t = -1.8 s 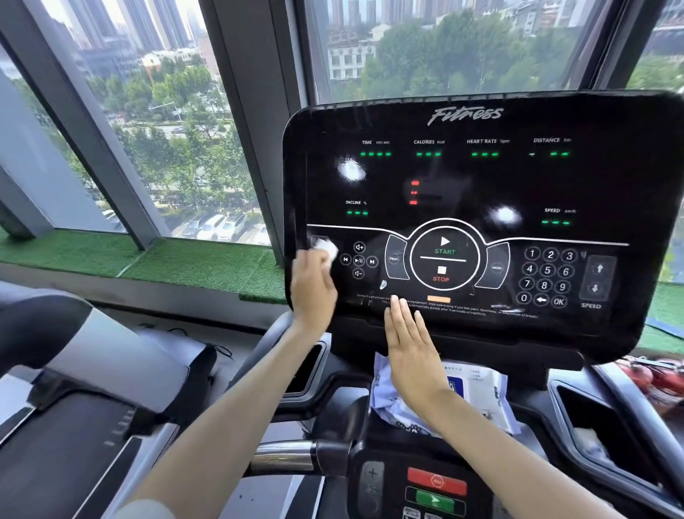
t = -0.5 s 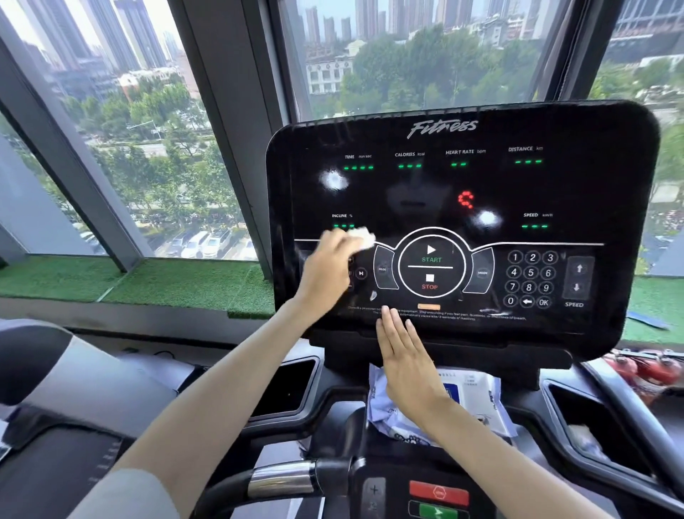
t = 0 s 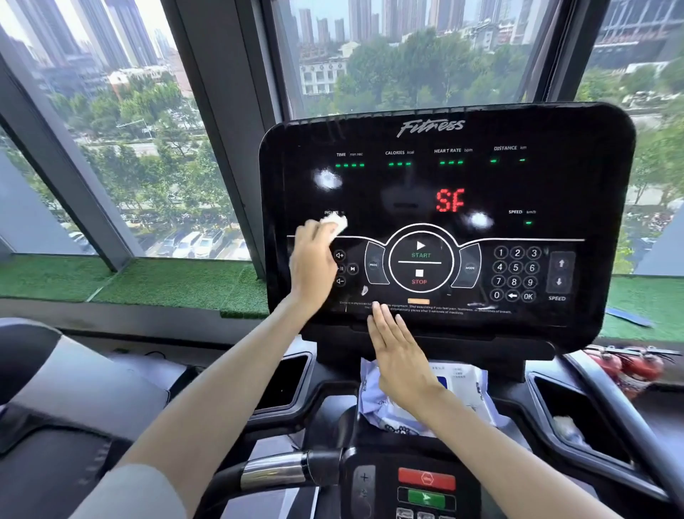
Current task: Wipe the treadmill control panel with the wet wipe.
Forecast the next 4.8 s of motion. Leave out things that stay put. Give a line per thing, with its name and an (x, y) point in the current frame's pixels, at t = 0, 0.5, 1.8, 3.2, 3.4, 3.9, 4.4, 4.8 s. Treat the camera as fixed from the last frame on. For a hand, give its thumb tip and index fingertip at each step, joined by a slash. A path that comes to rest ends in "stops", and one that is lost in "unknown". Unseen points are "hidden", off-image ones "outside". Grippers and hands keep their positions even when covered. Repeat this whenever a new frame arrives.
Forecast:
white wet wipe: (335, 223) (349, 285) (349, 283) (356, 288) (358, 298) (350, 291) (358, 264) (377, 292)
left hand: (318, 250)/(332, 229) (350, 291)/(356, 269) (342, 291)/(345, 281) (344, 289)/(347, 279) (337, 295)/(351, 287) (357, 291)/(353, 284) (348, 275)/(353, 263) (361, 297)/(374, 287)
right hand: (392, 372)/(378, 322) (361, 295)/(353, 285) (354, 303)/(350, 278) (365, 291)/(359, 281) (373, 292)/(364, 282) (362, 296)/(362, 280) (395, 353)/(382, 322) (390, 349)/(387, 326)

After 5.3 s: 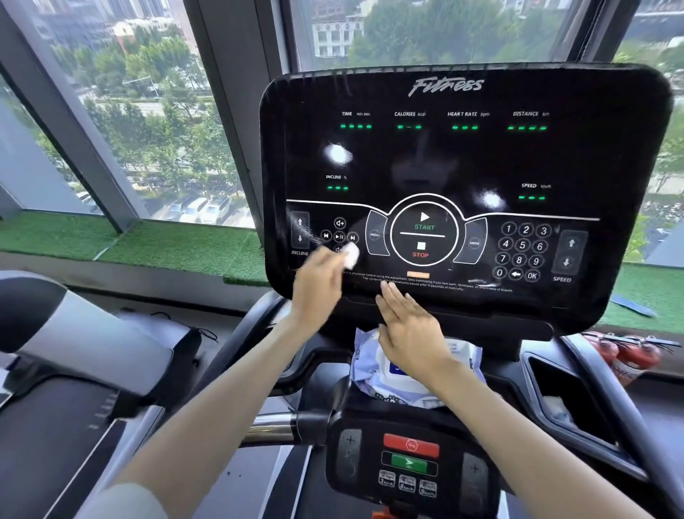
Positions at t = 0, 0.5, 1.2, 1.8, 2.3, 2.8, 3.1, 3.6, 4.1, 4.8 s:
white wet wipe: (349, 255) (320, 251) (385, 285) (396, 281) (392, 226) (397, 212) (391, 183) (449, 254) (441, 176) (441, 222)
left hand: (337, 265)/(346, 257) (304, 261)/(312, 254) (354, 288)/(381, 286) (375, 281)/(390, 276) (374, 237)/(387, 231) (388, 231)/(400, 221) (383, 200)/(391, 191) (421, 253)/(447, 251) (422, 195)/(437, 183) (412, 237)/(438, 225)
right hand: (387, 325)/(386, 300) (386, 324)/(385, 301) (417, 321)/(423, 299) (418, 327)/(423, 303) (423, 332)/(423, 304) (445, 342)/(442, 295) (447, 346)/(442, 299) (444, 348)/(442, 299) (448, 350)/(442, 299) (472, 340)/(467, 302)

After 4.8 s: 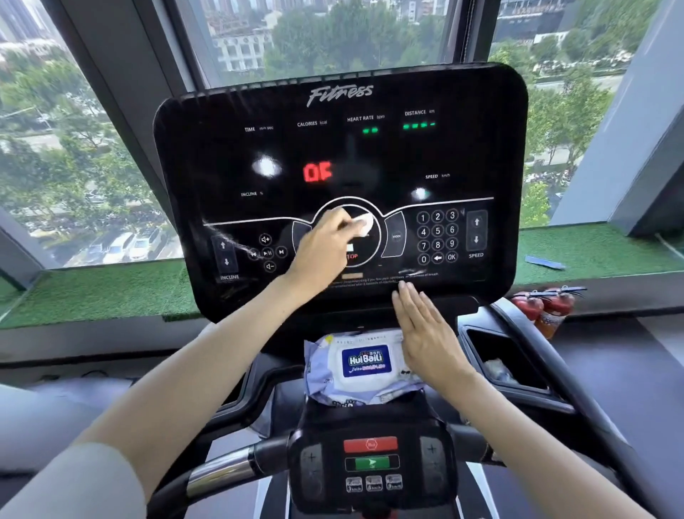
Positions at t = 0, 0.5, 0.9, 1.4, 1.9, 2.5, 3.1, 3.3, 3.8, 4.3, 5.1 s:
white wet wipe: (362, 224) (386, 293) (371, 294) (371, 236) (408, 291) (424, 288) (425, 271) (420, 236) (427, 217) (452, 230) (466, 203)
left hand: (339, 243)/(361, 227) (357, 294)/(383, 288) (339, 299)/(367, 295) (348, 259)/(372, 242) (377, 290)/(404, 287) (393, 291)/(419, 291) (392, 280)/(417, 275) (388, 250)/(411, 241) (394, 238)/(422, 223) (412, 234)/(441, 230) (429, 222)/(461, 212)
right hand: (412, 330)/(402, 294) (415, 340)/(404, 300) (413, 340)/(404, 303) (446, 326)/(430, 289) (443, 336)/(436, 299) (443, 331)/(437, 300) (443, 334)/(437, 302) (445, 337)/(435, 301) (449, 335)/(442, 293) (464, 343)/(455, 295) (466, 347)/(453, 294)

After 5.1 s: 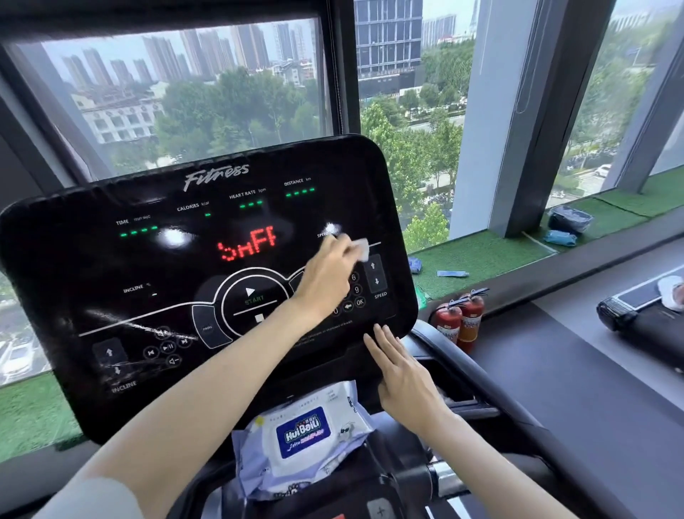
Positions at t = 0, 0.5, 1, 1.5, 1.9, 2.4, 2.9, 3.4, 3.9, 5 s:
white wet wipe: (359, 249) (380, 302) (379, 255) (366, 327) (309, 344) (363, 328) (396, 312) (378, 214) (318, 166) (53, 274)
left hand: (331, 272)/(358, 258) (351, 298)/(379, 298) (344, 269)/(367, 262) (340, 324)/(355, 333) (279, 337)/(294, 347) (343, 327)/(347, 333) (373, 321)/(383, 322) (349, 231)/(372, 216) (297, 199)/(318, 161) (44, 320)/(44, 265)
right hand: (393, 383)/(370, 334) (392, 385)/(371, 334) (391, 383)/(373, 334) (391, 371)/(375, 336) (384, 366)/(374, 341) (394, 357)/(380, 335) (415, 348)/(402, 323) (400, 314)/(390, 278) (334, 282)/(325, 237) (218, 366)/(193, 323)

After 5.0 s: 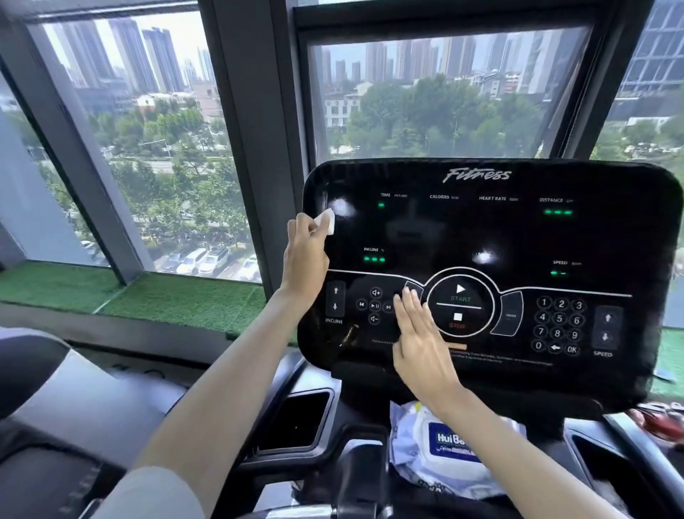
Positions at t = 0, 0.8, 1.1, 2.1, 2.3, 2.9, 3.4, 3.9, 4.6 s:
white wet wipe: (326, 222) (322, 352) (292, 324) (346, 352) (323, 350) (380, 357) (498, 355) (537, 306) (599, 205)
left hand: (309, 252)/(324, 213) (299, 376)/(318, 357) (280, 337)/(291, 340) (327, 361)/(336, 362) (320, 349)/(308, 352) (364, 361)/(376, 361) (483, 351)/(490, 355) (511, 328)/(537, 318) (574, 219)/(602, 208)
right hand: (408, 344)/(402, 298) (389, 390)/(375, 359) (387, 401)/(371, 377) (390, 397)/(371, 375) (390, 396)/(370, 375) (427, 403)/(412, 382) (536, 413)/(518, 391) (578, 431)/(559, 409) (633, 340)/(637, 293)

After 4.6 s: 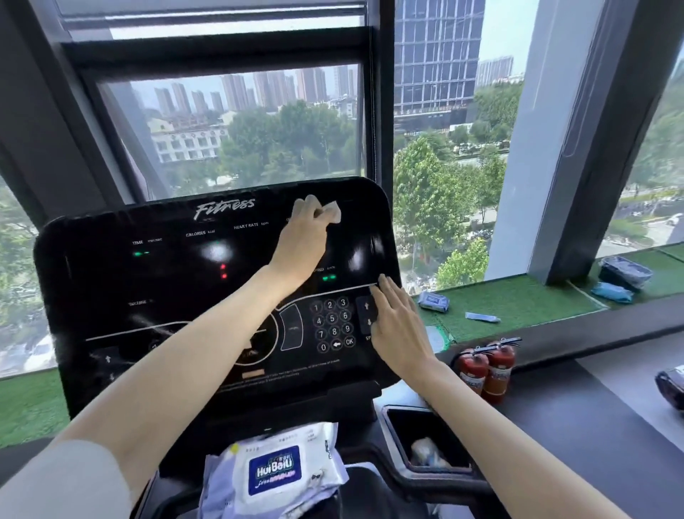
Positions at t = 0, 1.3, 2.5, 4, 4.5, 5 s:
white wet wipe: (330, 213) (322, 220) (254, 235) (125, 276) (142, 309) (166, 359)
left hand: (316, 228)/(334, 215) (308, 240)/(324, 228) (233, 257)/(254, 236) (118, 304)/(123, 276) (132, 335)/(138, 313) (164, 364)/(168, 346)
right hand: (381, 317)/(375, 278) (388, 339)/(384, 304) (358, 363)/(347, 350) (281, 381)/(265, 374) (267, 396)/(251, 383) (182, 366)/(183, 354)

